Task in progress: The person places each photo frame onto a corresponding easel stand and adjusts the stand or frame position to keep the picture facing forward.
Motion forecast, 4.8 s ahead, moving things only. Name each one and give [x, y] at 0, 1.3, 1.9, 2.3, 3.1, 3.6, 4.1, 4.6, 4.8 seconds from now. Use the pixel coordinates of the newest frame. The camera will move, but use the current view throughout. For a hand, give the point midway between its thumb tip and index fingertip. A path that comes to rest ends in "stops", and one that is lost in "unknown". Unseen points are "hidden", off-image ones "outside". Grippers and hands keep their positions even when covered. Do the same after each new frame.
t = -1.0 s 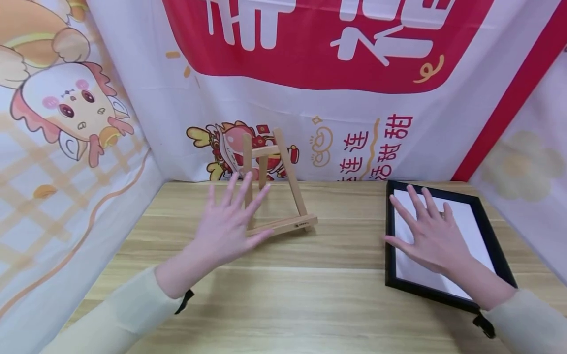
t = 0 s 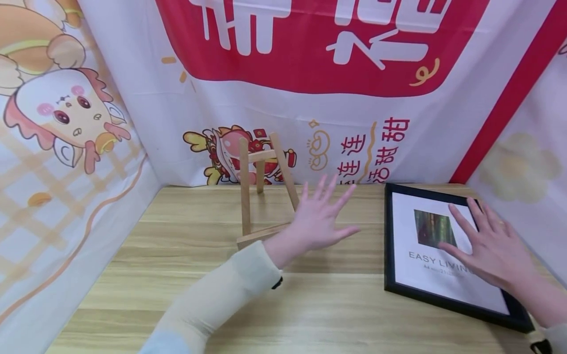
black photo frame: [448, 249] [448, 249] [447, 249] [447, 249] [445, 250] [437, 243] [425, 227] [409, 204] [399, 194]
left hand: [353, 205] [393, 235] [389, 239] [389, 239] [385, 241] [380, 238] [367, 226] [348, 214] [336, 207]
right hand: [438, 225] [489, 254] [487, 255] [487, 255] [488, 256] [484, 250] [474, 235] [461, 218] [452, 208]

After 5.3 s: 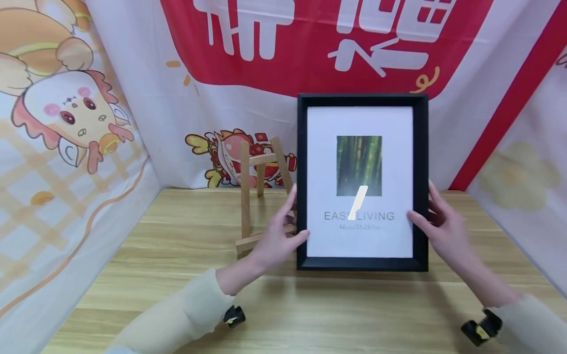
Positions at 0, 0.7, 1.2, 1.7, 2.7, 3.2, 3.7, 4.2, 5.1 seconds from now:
black photo frame: [361, 182] [304, 162] [274, 147] [253, 143] [258, 163] [260, 166] [260, 167] [260, 167] [265, 166]
left hand: [299, 206] [251, 197] [223, 188] [203, 188] [212, 198] [213, 198] [216, 204] [223, 231] [230, 232]
right hand: [413, 195] [357, 169] [330, 152] [312, 152] [309, 168] [308, 168] [309, 178] [308, 205] [315, 211]

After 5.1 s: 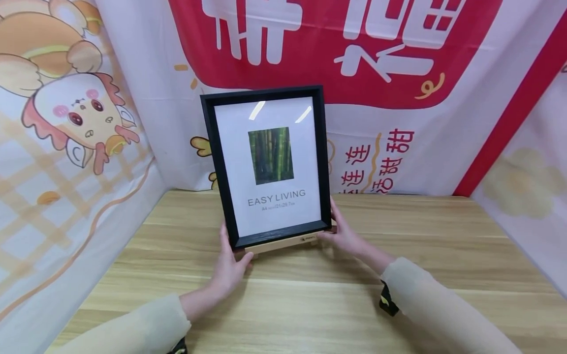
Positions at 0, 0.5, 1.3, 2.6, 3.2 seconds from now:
black photo frame: [270, 169] [288, 169] [315, 170] [326, 171] [325, 171]
wooden easel stand: [278, 205] [293, 205] [315, 205] [323, 206] [323, 205]
left hand: [234, 234] [248, 233] [267, 230] [273, 227] [273, 227]
right hand: [319, 214] [334, 218] [356, 225] [363, 228] [363, 227]

